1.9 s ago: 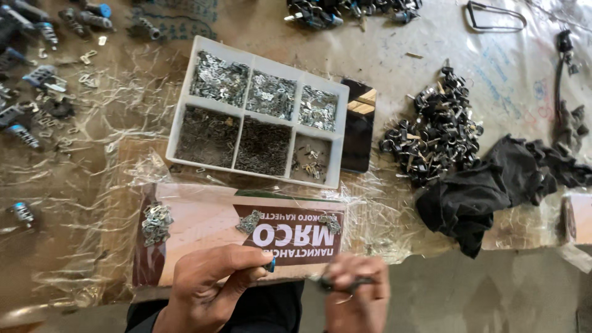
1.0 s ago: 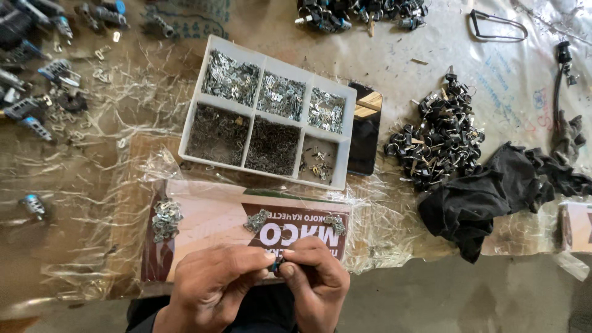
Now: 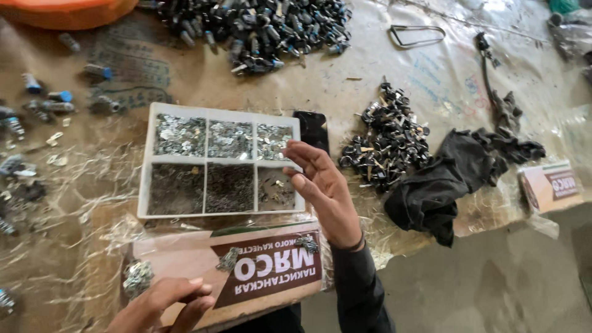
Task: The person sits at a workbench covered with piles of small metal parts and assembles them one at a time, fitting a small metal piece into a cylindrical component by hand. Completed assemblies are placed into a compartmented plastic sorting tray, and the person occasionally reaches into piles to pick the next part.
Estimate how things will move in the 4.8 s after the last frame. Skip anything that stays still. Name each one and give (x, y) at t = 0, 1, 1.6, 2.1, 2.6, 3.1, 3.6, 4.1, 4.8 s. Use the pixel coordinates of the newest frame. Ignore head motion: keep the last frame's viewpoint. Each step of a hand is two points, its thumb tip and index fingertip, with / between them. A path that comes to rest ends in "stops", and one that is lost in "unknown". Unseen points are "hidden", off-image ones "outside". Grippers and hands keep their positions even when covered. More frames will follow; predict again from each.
pair of black-headed keys: hidden (400, 199) (354, 229) (343, 215) (343, 212) (342, 212) (346, 213) stops
handful of blue-capped lock cylinders: hidden hidden hidden hidden hidden hidden outside outside (174, 133)
left hand: (209, 297)/(193, 278) (243, 270)/(237, 254) (176, 193)/(179, 176) (135, 116)/(122, 89) outside outside outside outside (199, 144)/(201, 137)
right hand: (300, 174)/(296, 146) (399, 196)/(402, 183) (340, 216)/(344, 207) (356, 207)/(362, 202) (354, 195)/(360, 191) (351, 192)/(357, 189) (352, 199)/(358, 197) (351, 202)/(356, 200) (353, 206)/(356, 205)

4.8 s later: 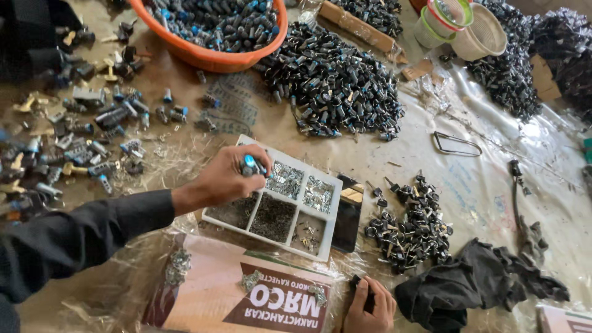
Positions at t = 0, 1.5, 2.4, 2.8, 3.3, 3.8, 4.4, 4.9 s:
handful of blue-capped lock cylinders: (252, 166) (231, 207) stops
blue-capped lock cylinder: hidden hidden hidden (260, 298) (265, 263) (270, 229) (266, 218) (266, 219)
left hand: (264, 180)/(267, 176) (238, 202)/(242, 196) (240, 209)/(240, 200) (233, 326)/(262, 296) outside/(274, 316) (270, 242)/(270, 214) (265, 231)/(264, 204) (271, 231)/(263, 207)
right hand: (364, 281)/(368, 280) (364, 285)/(378, 280) (254, 302)/(267, 285) outside/(302, 306) outside (275, 227)/(274, 215) (269, 219)/(268, 208) (283, 220)/(285, 217)

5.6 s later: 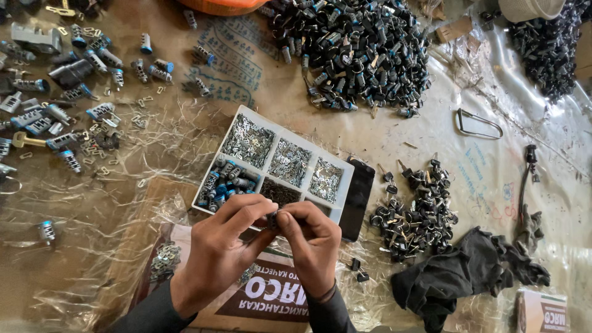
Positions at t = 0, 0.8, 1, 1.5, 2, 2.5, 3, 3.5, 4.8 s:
blue-capped lock cylinder: (273, 219) (273, 223) (272, 223) (268, 217) (264, 212) (266, 212) (263, 221) (259, 210) (264, 219)
left hand: (273, 230)/(270, 205) (274, 232)/(273, 207) (274, 233)/(274, 208) (273, 238)/(280, 209) (263, 224)/(266, 196) (264, 225)/(263, 197) (266, 229)/(268, 203) (263, 219)/(264, 191) (271, 229)/(266, 202)
right hand: (283, 216)/(279, 216) (282, 221)/(283, 221) (277, 225)/(278, 221) (279, 224)/(280, 210) (270, 201)/(272, 195) (283, 220)/(285, 211) (278, 227)/(286, 216) (284, 197)/(288, 191) (282, 217)/(280, 218)

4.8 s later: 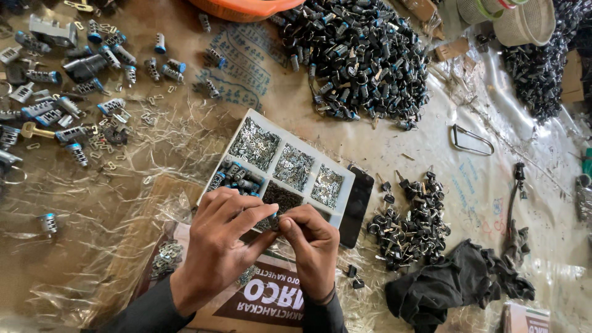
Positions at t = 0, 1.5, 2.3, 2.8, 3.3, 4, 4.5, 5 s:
blue-capped lock cylinder: (268, 222) (269, 221) (267, 224) (269, 219) (268, 220) (271, 220) (266, 230) (273, 246)
left hand: (274, 232)/(271, 205) (273, 229)/(273, 203) (275, 231)/(274, 207) (273, 230)/(272, 202) (275, 230)/(272, 203) (272, 229)/(272, 203) (268, 244)/(264, 210) (276, 264)/(276, 236)
right hand: (284, 221)/(282, 222) (288, 206)/(292, 197) (278, 224)/(288, 212) (286, 202)/(289, 197) (283, 218)/(280, 213) (290, 214)/(300, 203) (344, 216)/(355, 207) (383, 309)/(371, 299)

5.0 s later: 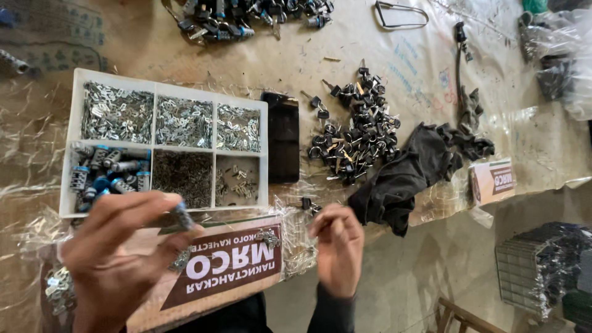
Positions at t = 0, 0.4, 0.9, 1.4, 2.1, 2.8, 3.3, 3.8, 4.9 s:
blue-capped lock cylinder: (182, 216) (156, 317) outside (63, 332) outside (189, 325) (197, 326) (197, 323) (212, 321)
left hand: (196, 232)/(177, 204) (164, 324)/(133, 302) outside outside/(40, 317) outside/(160, 309) outside/(184, 307) outside/(190, 304) outside/(188, 306) outside/(209, 303)
right hand: (338, 224)/(326, 219) (181, 330)/(190, 302) outside/(113, 272) (108, 330)/(99, 269) outside/(206, 326) (218, 312)/(223, 304) (214, 320)/(224, 311) (208, 323)/(209, 309) (234, 314)/(241, 308)

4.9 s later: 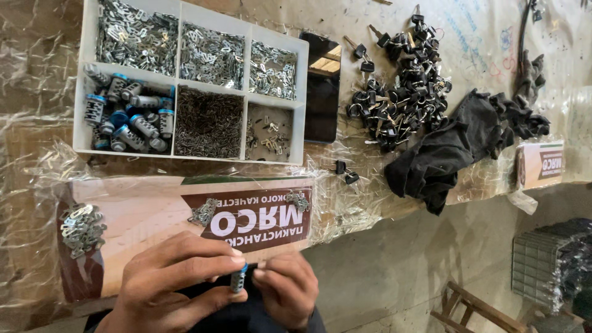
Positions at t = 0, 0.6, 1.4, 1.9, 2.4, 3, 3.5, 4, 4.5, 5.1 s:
blue-capped lock cylinder: (238, 278) (239, 285) (168, 272) (180, 274) (193, 278) (210, 282) (205, 283) (205, 284) (229, 289) (225, 284)
left hand: (235, 295)/(236, 260) (239, 306)/(234, 265) (172, 286)/(157, 251) (183, 287)/(172, 254) (198, 296)/(188, 257) (209, 300)/(207, 265) (207, 302)/(203, 266) (206, 303)/(203, 266) (228, 306)/(228, 269) (225, 300)/(220, 265)
right hand: (257, 275)/(265, 269) (249, 276)/(270, 275) (216, 254)/(232, 225) (214, 273)/(236, 235) (219, 275)/(225, 247) (235, 273)/(225, 263) (255, 240)/(262, 230) (229, 271)/(234, 253) (231, 300)/(232, 283) (240, 283)/(247, 276)

